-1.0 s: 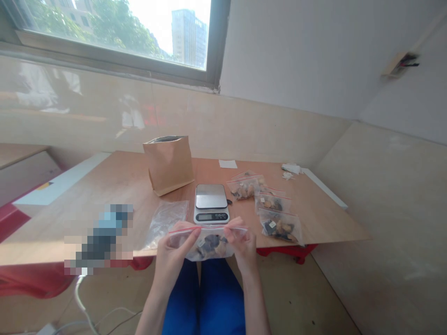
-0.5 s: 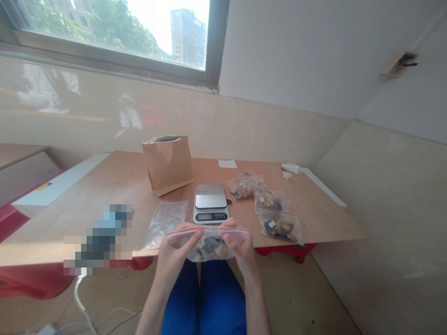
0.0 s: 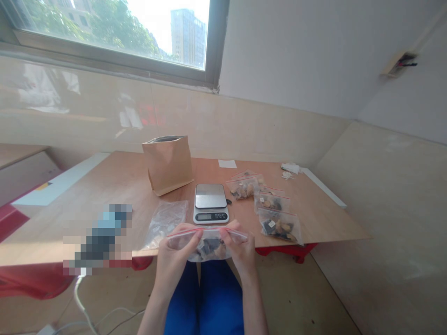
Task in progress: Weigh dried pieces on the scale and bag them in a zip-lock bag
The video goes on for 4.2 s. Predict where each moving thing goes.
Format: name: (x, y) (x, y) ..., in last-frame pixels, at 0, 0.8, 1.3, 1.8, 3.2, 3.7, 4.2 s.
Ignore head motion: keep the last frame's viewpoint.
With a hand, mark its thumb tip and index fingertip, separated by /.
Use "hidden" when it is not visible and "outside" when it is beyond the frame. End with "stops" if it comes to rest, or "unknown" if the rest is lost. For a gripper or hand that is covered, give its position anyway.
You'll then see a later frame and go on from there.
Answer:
filled clear zip-lock bag: (209, 247) (207, 246) (210, 242) (227, 223) (250, 206) stops
brown paper pouch: (169, 166) (169, 166) (169, 166) (169, 166) (179, 185) (178, 194) (177, 190)
left hand: (203, 232)/(202, 234) (203, 232)/(203, 233) (207, 231)/(206, 229) (206, 209)/(212, 208) (172, 197)/(173, 189) (177, 211)/(183, 201) (172, 205)/(173, 195)
right hand: (221, 229)/(221, 237) (214, 228)/(213, 237) (213, 225)/(212, 231) (249, 196)/(240, 200) unknown

